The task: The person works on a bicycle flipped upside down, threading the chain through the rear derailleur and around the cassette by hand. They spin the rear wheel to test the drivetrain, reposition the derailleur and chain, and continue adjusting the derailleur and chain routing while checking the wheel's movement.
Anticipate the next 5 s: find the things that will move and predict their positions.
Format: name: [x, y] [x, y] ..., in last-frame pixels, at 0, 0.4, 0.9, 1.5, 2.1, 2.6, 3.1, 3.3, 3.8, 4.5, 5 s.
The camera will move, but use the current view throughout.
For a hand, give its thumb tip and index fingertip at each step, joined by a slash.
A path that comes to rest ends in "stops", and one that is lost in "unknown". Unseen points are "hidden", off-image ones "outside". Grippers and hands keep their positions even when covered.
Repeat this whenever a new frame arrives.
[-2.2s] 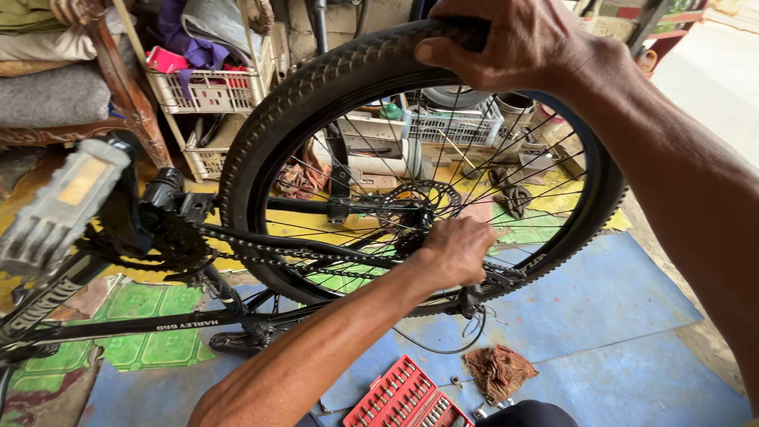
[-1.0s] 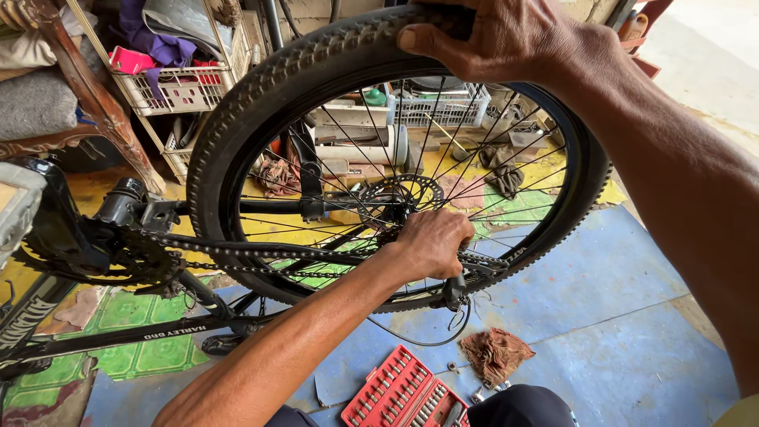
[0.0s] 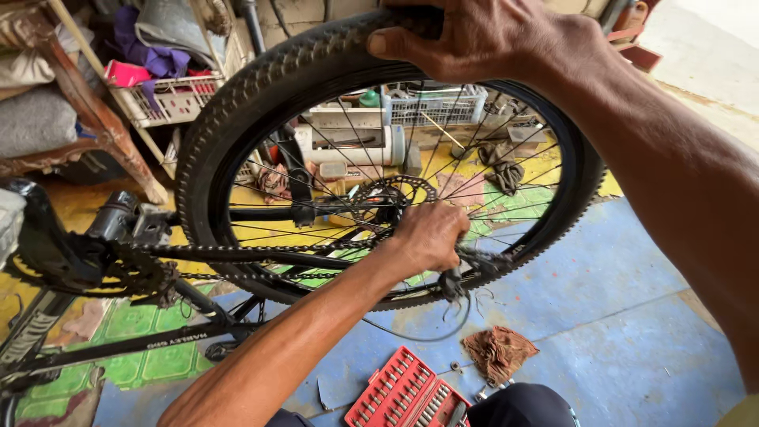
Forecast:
bicycle rear wheel with knobby black tire: [391, 190] [395, 190] [392, 191] [391, 191] [398, 193] [403, 183] [395, 174] [387, 175] [395, 178] [389, 173] [373, 169]
black rear derailleur: [458, 273] [452, 267] [450, 272] [428, 297] [377, 319] stops
bicycle chain: [261, 251] [250, 254] [246, 253] [246, 254] [244, 255] [240, 251] [282, 238] stops
left hand: [445, 259]/[451, 247] [436, 250]/[445, 241] [437, 256]/[446, 246] [437, 247]/[441, 245] [412, 248]/[435, 231] [397, 245]/[399, 224] [301, 130]/[215, 78] [283, 120]/[201, 72] [285, 103]/[218, 66] [282, 100]/[216, 70] [264, 108]/[193, 72]
right hand: [380, 50]/[414, 35] [390, 56]/[417, 34] [390, 57]/[417, 33] [388, 56]/[420, 39] [385, 55]/[421, 45] [388, 50]/[416, 38] [515, 30]/outside [555, 53]/[550, 27] [575, 71]/[570, 75] outside/[583, 0] unknown

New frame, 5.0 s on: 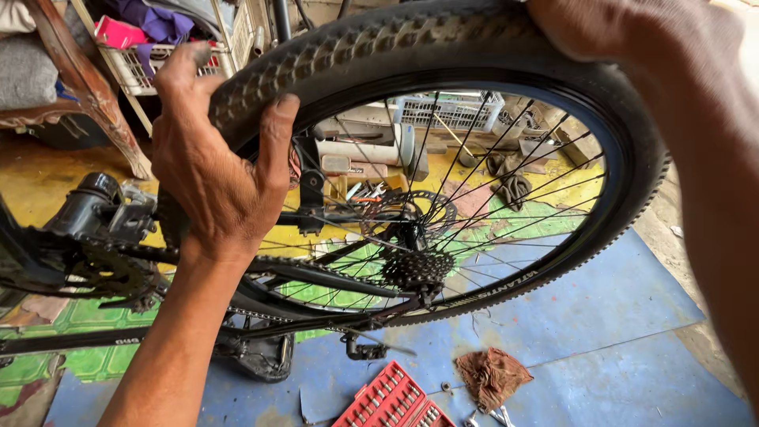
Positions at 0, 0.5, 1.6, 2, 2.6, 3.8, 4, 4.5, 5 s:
bicycle rear wheel with knobby black tire: [409, 202] [381, 196] [313, 107] [317, 100] [402, 165] [420, 197] stops
left hand: [284, 111]/[197, 56] [279, 114]/[197, 62] [308, 135]/[242, 85] [315, 125]/[241, 69] [230, 156]/[161, 132] [201, 172]/[190, 184] [204, 171]/[190, 184] [218, 168]/[195, 170] [258, 128]/[215, 140]

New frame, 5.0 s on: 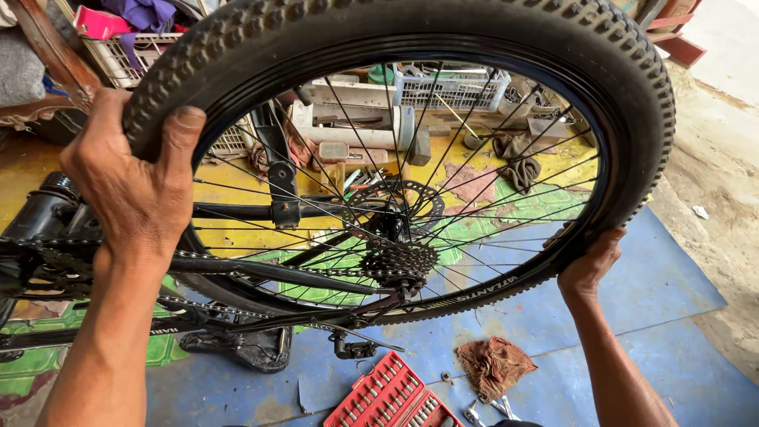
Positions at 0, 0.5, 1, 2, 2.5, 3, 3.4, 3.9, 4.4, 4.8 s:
bicycle rear wheel with knobby black tire: [396, 192] [398, 194] [402, 192] [401, 191] [400, 197] [395, 133] [387, 162] [418, 183] [425, 180] [425, 169]
left hand: [192, 118]/[157, 133] [164, 147]/[144, 153] [166, 140]/[149, 155] [150, 145]/[142, 147] [138, 132]/[130, 120] outside [309, 47]/[222, 10] [294, 123]/[236, 162] outside outside
right hand: [625, 232]/[581, 222] [647, 219]/[602, 220] [649, 220]/[603, 214] [646, 222]/[598, 216] [641, 198]/[616, 189] [508, 4]/outside [492, 68]/[471, 44] [599, 57]/[510, 43] [641, 103]/[543, 94] [627, 81]/[537, 76]

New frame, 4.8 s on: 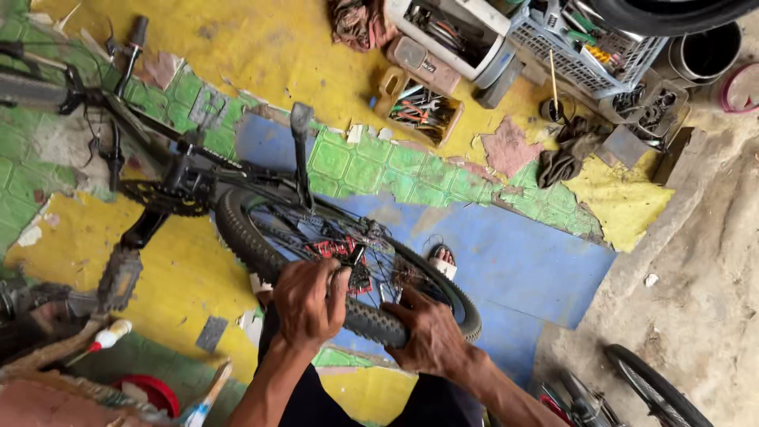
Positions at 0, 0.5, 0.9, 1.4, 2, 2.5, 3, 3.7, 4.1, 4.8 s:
bicycle rear wheel with knobby black tire: [350, 270] [349, 270] [348, 267] [350, 275] [347, 250] [344, 246] [347, 258] stops
left hand: [344, 270]/[338, 267] [333, 267]/[334, 265] [335, 265]/[335, 261] [270, 296]/[249, 285] [348, 274]/[353, 271] [361, 272]/[363, 277] [312, 251]/[316, 246] [267, 229]/[282, 228] [263, 230]/[277, 228] [254, 231]/[267, 229]
right hand: [391, 345]/[381, 311] [387, 349]/[379, 315] [389, 347]/[383, 311] [402, 342]/[388, 305] [394, 334]/[398, 271] [388, 316]/[380, 268] [397, 305]/[401, 249] [392, 223]/[391, 221] [383, 228]/[383, 234] [381, 234]/[379, 234]

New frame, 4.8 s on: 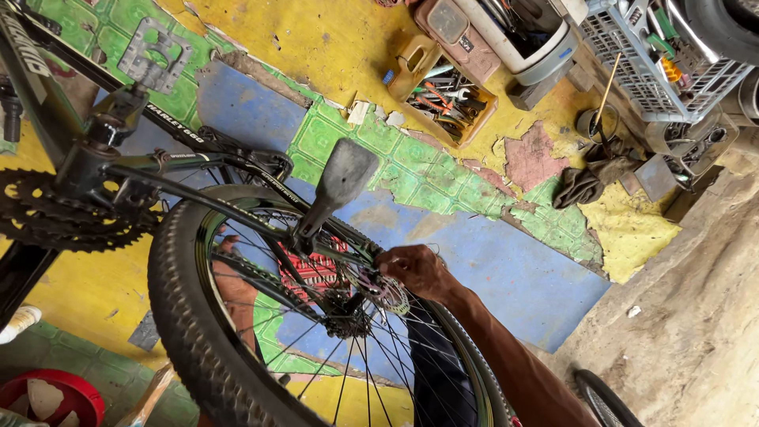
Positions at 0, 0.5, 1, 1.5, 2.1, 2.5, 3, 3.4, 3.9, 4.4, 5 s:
bicycle rear wheel with knobby black tire: [338, 314] [338, 314] [338, 314] [338, 330] [343, 328] [347, 332] [301, 367] [264, 355] [272, 343] [271, 340] [326, 310]
black rear derailleur: hidden hidden hidden hidden hidden hidden hidden [349, 318] [338, 320] [336, 310] [337, 301]
left hand: [210, 234]/[229, 231] [212, 233]/[229, 230] [217, 234]/[233, 229] [223, 250]/[237, 244] [220, 249]/[233, 241] [219, 248]/[232, 239] [316, 298]/[324, 291] [352, 310]/[361, 300] [330, 313]/[341, 297] [293, 292]/[327, 298] [304, 300]/[339, 293]
right hand: [382, 269]/[379, 265] [383, 272]/[376, 264] outside/[451, 399] outside outside/[463, 413] outside/[477, 388] outside/[504, 399] outside/[440, 373] outside/[455, 382] outside/[460, 384] outside/[517, 379]

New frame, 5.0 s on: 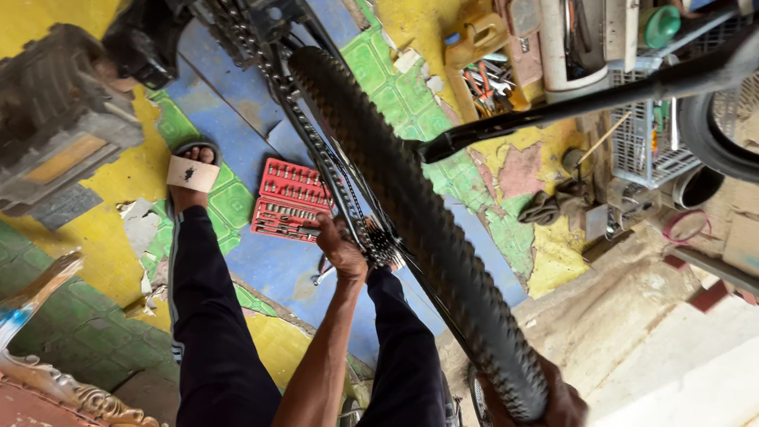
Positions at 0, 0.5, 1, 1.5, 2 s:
bicycle rear wheel with knobby black tire: [415, 231] [385, 242] [385, 242] [378, 233] [385, 227]
left hand: [313, 225]/[346, 230] [299, 225]/[312, 223] [347, 280]/[312, 235] [494, 291]/[499, 238] [473, 262]/[469, 218]
right hand: [491, 381]/[527, 341] [457, 386]/[471, 349] [454, 376]/[475, 335] [435, 359]/[474, 325] [435, 354]/[506, 329]

